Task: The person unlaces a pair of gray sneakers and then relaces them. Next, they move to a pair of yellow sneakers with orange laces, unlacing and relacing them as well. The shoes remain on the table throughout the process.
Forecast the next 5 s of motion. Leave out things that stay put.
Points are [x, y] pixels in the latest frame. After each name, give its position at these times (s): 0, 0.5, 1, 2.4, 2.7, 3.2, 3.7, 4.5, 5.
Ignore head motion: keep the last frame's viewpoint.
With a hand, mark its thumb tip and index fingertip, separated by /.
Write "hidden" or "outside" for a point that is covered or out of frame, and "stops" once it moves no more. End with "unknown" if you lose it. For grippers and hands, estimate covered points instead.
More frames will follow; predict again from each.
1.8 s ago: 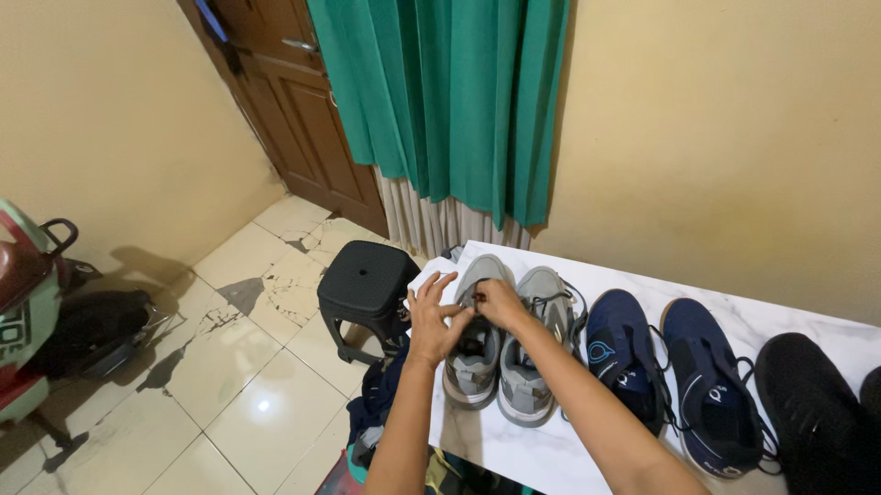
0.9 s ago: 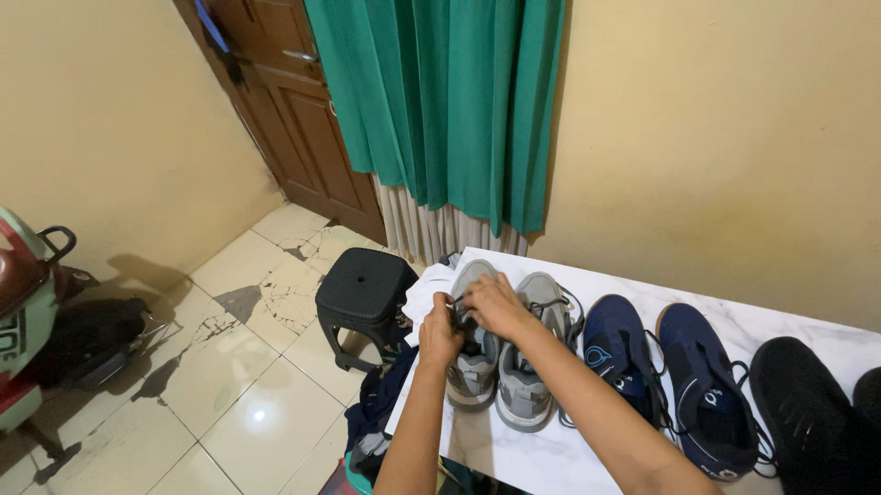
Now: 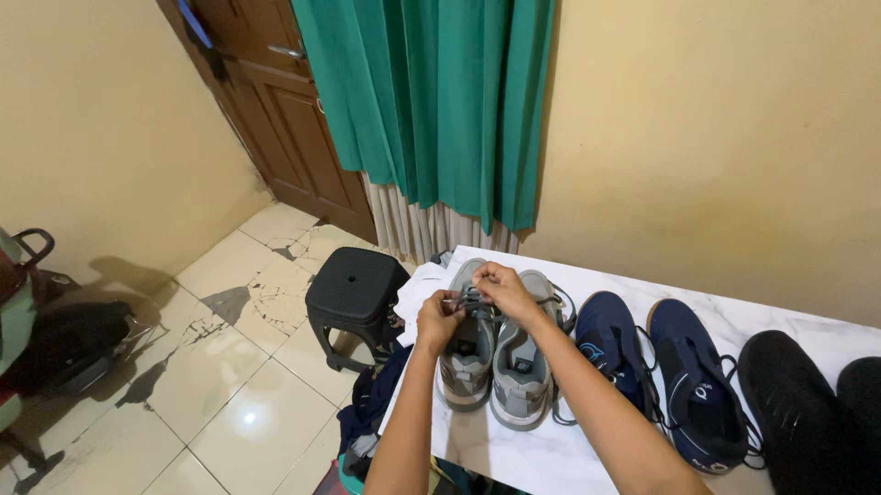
left hand: [463, 313]/[457, 297] [456, 308]/[450, 310] [461, 328]/[450, 306] [448, 284]/[436, 270] [471, 324]/[474, 309] [467, 314]/[465, 308] [469, 296]/[468, 296] [485, 340]/[463, 304] [486, 341]/[465, 306]
right hand: [473, 278]/[473, 279] [469, 295]/[467, 300] [470, 294]/[470, 304] [512, 265]/[526, 256] [489, 305]/[497, 298] [484, 320]/[483, 309] [483, 272]/[485, 252] [477, 304]/[478, 305] [488, 290]/[483, 284]

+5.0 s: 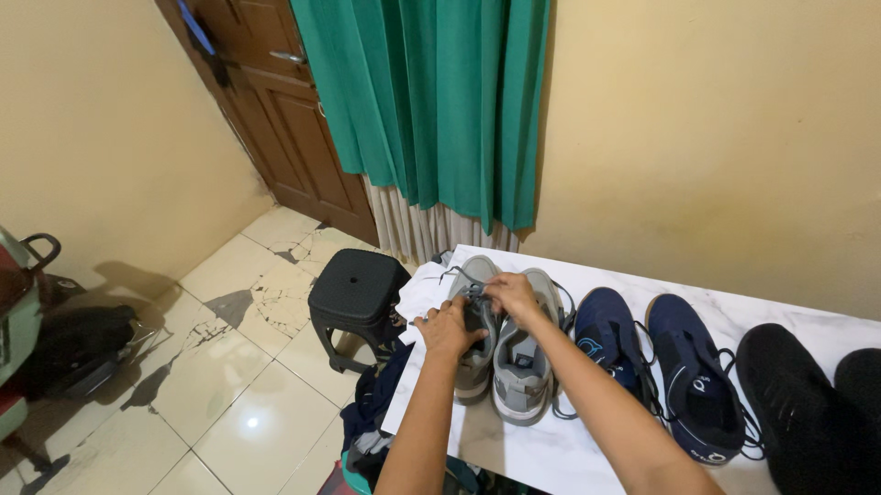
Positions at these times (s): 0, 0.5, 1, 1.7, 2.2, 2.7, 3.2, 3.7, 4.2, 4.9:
gray shoelace: [472, 285] [466, 277] [472, 281] [466, 281] [490, 275] [469, 283] [465, 284] [465, 281] [457, 276] [460, 273]
left hand: [486, 338]/[464, 304] [489, 314]/[470, 286] [479, 304]/[455, 283] [487, 312]/[455, 283] [477, 312]/[462, 291] [463, 303]/[463, 298] [457, 305]/[454, 298] [457, 322]/[448, 304] [459, 320]/[455, 312] [462, 325]/[454, 316]
right hand: [487, 288]/[482, 282] [469, 286]/[459, 267] [482, 308]/[482, 290] [481, 310]/[486, 306] [505, 223]/[511, 222] [473, 303]/[474, 298] [472, 305]/[468, 298] [473, 293]/[472, 293] [465, 307]/[463, 299] [466, 305]/[462, 304]

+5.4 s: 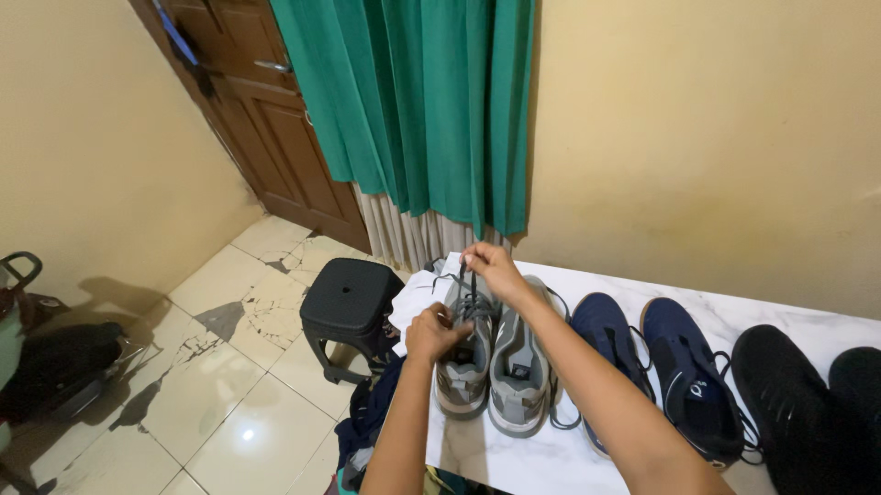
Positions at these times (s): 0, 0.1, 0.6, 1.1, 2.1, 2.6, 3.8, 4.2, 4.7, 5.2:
gray shoelace: [469, 286] [467, 290] [451, 297] [460, 281] [477, 261] [456, 293] [465, 301] [464, 300] [473, 294] [472, 283]
left hand: [468, 329]/[449, 323] [457, 315]/[451, 311] [440, 285]/[436, 287] [458, 293]/[432, 265] [458, 231]/[458, 243] [460, 331]/[440, 301] [449, 325]/[452, 313] [451, 327]/[451, 312] [449, 324]/[450, 308] [482, 315]/[474, 309]
right hand: [466, 258]/[463, 260] [464, 263]/[460, 265] [449, 327]/[458, 297] [478, 289]/[478, 291] [449, 336]/[454, 315] [470, 325]/[471, 314] [482, 315]/[483, 303] [486, 296]/[482, 294] [492, 278]/[488, 269] [483, 279]/[486, 252]

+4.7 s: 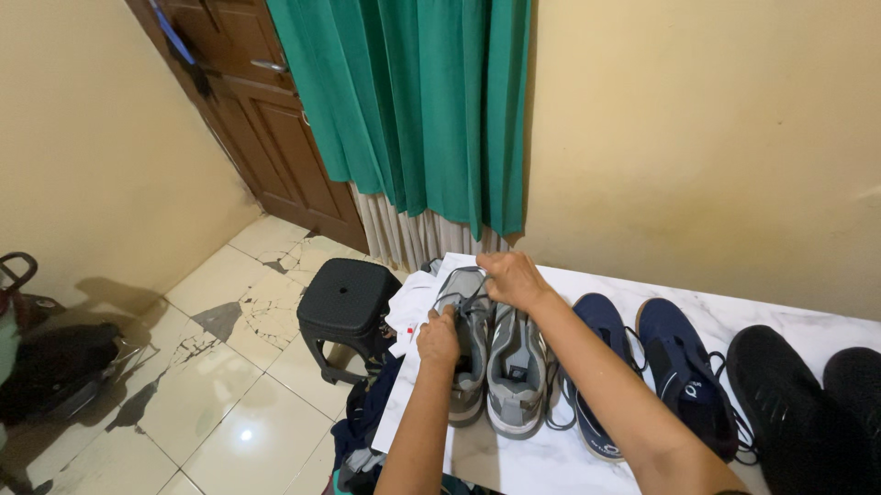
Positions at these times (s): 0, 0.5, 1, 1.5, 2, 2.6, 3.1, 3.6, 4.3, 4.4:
left hand: [448, 325]/[449, 309] [481, 316]/[473, 309] [484, 252]/[466, 264] [472, 327]/[468, 314] [452, 315]/[448, 303] [456, 316]/[454, 306] stops
right hand: [491, 278]/[486, 269] [482, 279]/[485, 252] [467, 330]/[471, 319] [473, 294]/[480, 304] [509, 294]/[515, 284] [480, 320]/[477, 321] [473, 312]/[477, 304] [477, 299]/[477, 299] [478, 297]/[474, 292] [480, 283]/[471, 277]

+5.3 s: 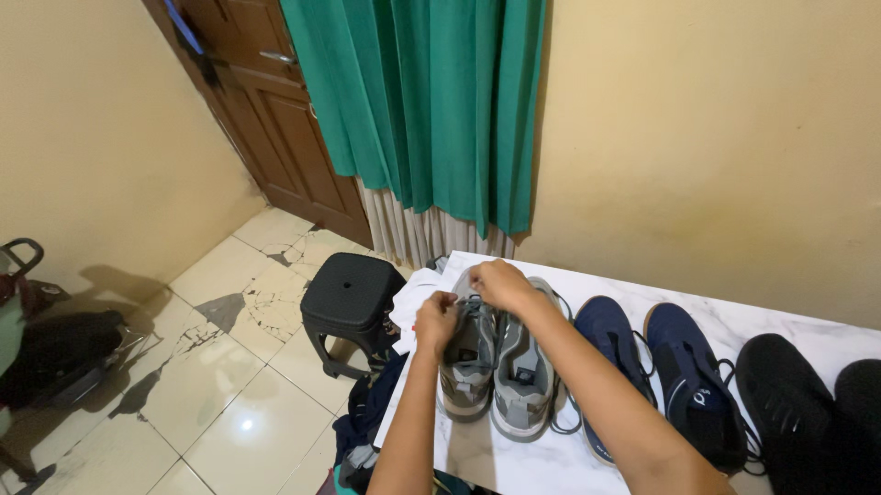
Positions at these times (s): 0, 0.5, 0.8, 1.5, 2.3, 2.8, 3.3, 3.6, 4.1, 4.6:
gray shoelace: [468, 301] [463, 310] [468, 305] [473, 304] [462, 302] [456, 287] [450, 294] [455, 289] [451, 303] [443, 304]
left hand: [455, 311]/[453, 301] [465, 325]/[461, 312] [473, 338]/[471, 329] [470, 315]/[462, 307] [458, 319]/[452, 312] [447, 264]/[443, 270] [457, 308]/[449, 310] [450, 262]/[441, 271] [458, 310]/[442, 315] [437, 240]/[438, 249]
right hand: [476, 285]/[474, 282] [471, 301]/[467, 299] [474, 304]/[468, 300] [476, 291]/[476, 295] [467, 299]/[470, 300] [463, 314]/[465, 302] stops

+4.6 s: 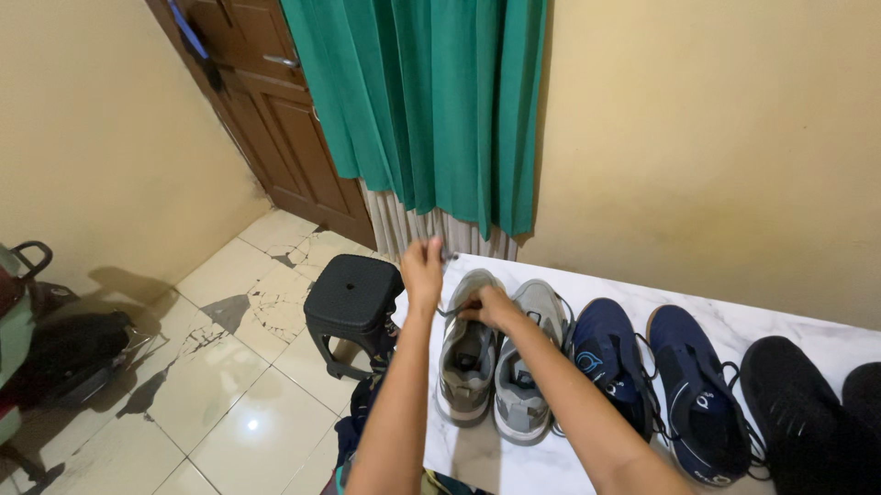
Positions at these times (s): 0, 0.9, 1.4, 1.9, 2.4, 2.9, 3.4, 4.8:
gray shoelace: [445, 305] [460, 299] [462, 295] [459, 294] [471, 287] [462, 291] [473, 276] [451, 287]
left hand: [439, 241]/[439, 250] [471, 322]/[472, 305] [488, 335]/[470, 307] [486, 328]/[478, 310] [475, 278]/[469, 283] [485, 331]/[479, 313] [489, 311]/[485, 306] [477, 307]/[463, 305]
right hand: [462, 318]/[466, 309] [480, 317]/[486, 308] [473, 293]/[476, 298] [476, 266]/[475, 265] [478, 324]/[481, 313] [483, 299]/[490, 302] [494, 256]/[493, 259] [474, 288]/[473, 282]

